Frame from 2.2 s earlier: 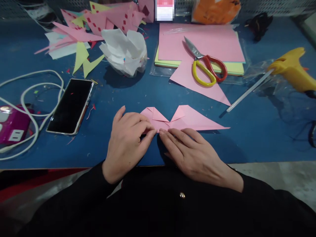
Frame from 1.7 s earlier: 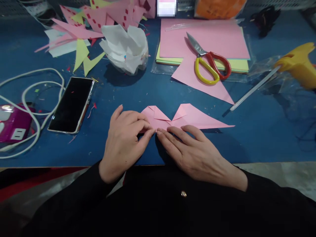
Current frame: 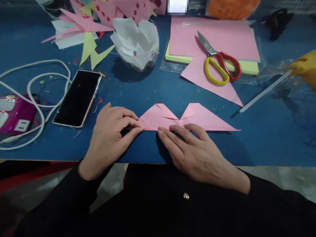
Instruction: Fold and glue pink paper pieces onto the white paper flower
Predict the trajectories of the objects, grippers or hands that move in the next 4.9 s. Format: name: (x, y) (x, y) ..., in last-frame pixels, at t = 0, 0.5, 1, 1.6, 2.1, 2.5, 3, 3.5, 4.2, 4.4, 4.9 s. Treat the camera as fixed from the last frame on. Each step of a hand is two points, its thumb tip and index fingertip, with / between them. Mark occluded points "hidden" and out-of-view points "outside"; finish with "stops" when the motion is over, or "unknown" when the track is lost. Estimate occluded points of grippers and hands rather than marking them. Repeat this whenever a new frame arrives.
left hand: (141, 125)/(140, 129) (140, 124)/(140, 130) (136, 125)/(136, 130) (134, 125)/(134, 130) (124, 125)/(123, 131) (129, 142)/(135, 131) (133, 152)/(132, 132) (150, 156)/(145, 131) (172, 164)/(157, 129) (176, 163)/(162, 127) (179, 160)/(164, 127)
right hand: (170, 152)/(159, 132) (166, 153)/(154, 133) (160, 155)/(149, 133) (151, 157)/(141, 134) (149, 158)/(139, 134) (149, 159)/(139, 134) (149, 158)/(140, 133) (155, 160)/(144, 136) (184, 152)/(184, 126) (183, 152)/(184, 126) (187, 153)/(188, 125)

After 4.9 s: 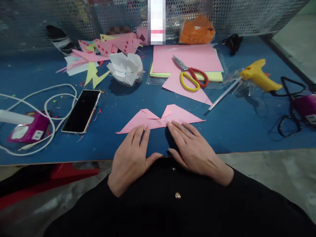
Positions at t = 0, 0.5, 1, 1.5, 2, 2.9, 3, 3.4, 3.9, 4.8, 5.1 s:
left hand: (163, 153)/(149, 127) (165, 153)/(152, 126) (166, 152)/(156, 126) (165, 151)/(156, 126) (152, 136)/(153, 126) (154, 124)/(153, 126) (155, 123)/(154, 126) (157, 121)/(153, 125) (157, 120)/(153, 124) (168, 139)/(163, 123) (171, 142)/(166, 122)
right hand: (170, 147)/(168, 124) (175, 145)/(174, 123) (184, 141)/(185, 119) (194, 137)/(200, 115) (178, 128)/(171, 124) (165, 120)/(163, 124) (165, 120)/(164, 124) (166, 120)/(165, 123) (165, 119)/(166, 122) (172, 118)/(173, 121) (172, 117)/(172, 120)

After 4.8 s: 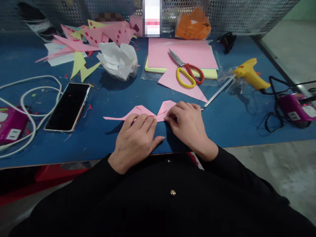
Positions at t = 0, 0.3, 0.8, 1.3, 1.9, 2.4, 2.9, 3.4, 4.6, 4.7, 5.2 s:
folded pink paper piece: (157, 117) (157, 116) (158, 115) (159, 114) (159, 112) (159, 112) (160, 111) (160, 110) (160, 110) (161, 110) (157, 117)
left hand: (165, 136)/(159, 121) (168, 139)/(162, 119) (171, 141)/(163, 119) (177, 143)/(165, 122) (181, 145)/(170, 121) (183, 144)/(177, 117) (186, 140)/(180, 115) (186, 140)/(181, 114) (178, 141)/(174, 117) (173, 138)/(172, 119) (148, 120)/(147, 123)
right hand: (169, 115)/(169, 118) (169, 115)/(168, 118) (172, 114)/(172, 116) (179, 112)/(178, 117) (186, 111)/(184, 116) (187, 110)/(186, 114) (191, 109)/(191, 112) (197, 109)/(195, 113) (175, 136)/(181, 113) (170, 138)/(171, 117) (155, 147)/(157, 119)

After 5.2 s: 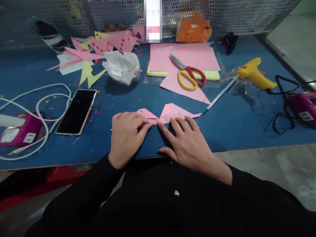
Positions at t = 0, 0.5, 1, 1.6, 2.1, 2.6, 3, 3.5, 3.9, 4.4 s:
left hand: (151, 123)/(150, 126) (149, 122)/(146, 126) (143, 122)/(139, 127) (139, 122)/(135, 128) (133, 123)/(129, 130) (132, 123)/(129, 130) (133, 124)/(129, 130) (130, 124)/(128, 130) (130, 124)/(127, 130) (119, 126)/(117, 133)
right hand: (158, 149)/(159, 121) (155, 151)/(155, 122) (149, 154)/(154, 127) (145, 150)/(147, 124) (142, 152)/(143, 125) (141, 152)/(142, 125) (141, 153)/(140, 126) (140, 153)/(140, 126) (139, 153)/(136, 126) (139, 153)/(137, 127)

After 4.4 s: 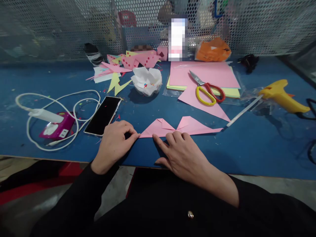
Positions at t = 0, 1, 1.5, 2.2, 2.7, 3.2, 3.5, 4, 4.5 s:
left hand: (139, 132)/(136, 138) (163, 155)/(155, 135) (153, 154)/(150, 136) (165, 161)/(159, 137) (184, 170)/(177, 139) (189, 170)/(181, 138) (189, 169)/(181, 139) (162, 160)/(155, 135) (183, 161)/(181, 137)
right hand: (155, 161)/(155, 134) (157, 157)/(154, 134) (155, 160)/(155, 135) (168, 159)/(169, 135) (185, 155)/(185, 135) (203, 151)/(211, 131) (195, 153)/(194, 132) (183, 158)/(180, 136) (183, 157)/(179, 137)

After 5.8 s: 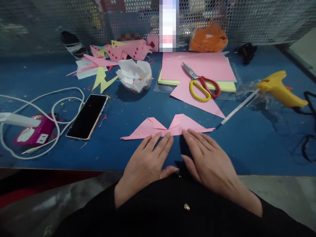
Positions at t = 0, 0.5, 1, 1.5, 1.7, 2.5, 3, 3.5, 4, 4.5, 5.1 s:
folded pink paper piece: (168, 130) (168, 131) (168, 131) (168, 132) (168, 131) (168, 131) (167, 131) (167, 131) (168, 132) (169, 137) (169, 137)
left hand: (179, 168)/(173, 138) (179, 167)/(173, 139) (179, 167)/(173, 138) (169, 165)/(163, 138) (147, 162)/(140, 138) (166, 154)/(164, 136) (158, 139)/(162, 135) (159, 137)/(161, 136) (160, 138)/(162, 138) (162, 140)/(163, 141) (165, 138)/(164, 141)
right hand: (183, 154)/(183, 133) (185, 149)/(183, 131) (194, 147)/(199, 127) (194, 151)/(195, 129) (199, 151)/(200, 129) (195, 150)/(199, 130) (181, 136)/(175, 134) (177, 135)/(175, 136) (176, 136)/(174, 139) stops

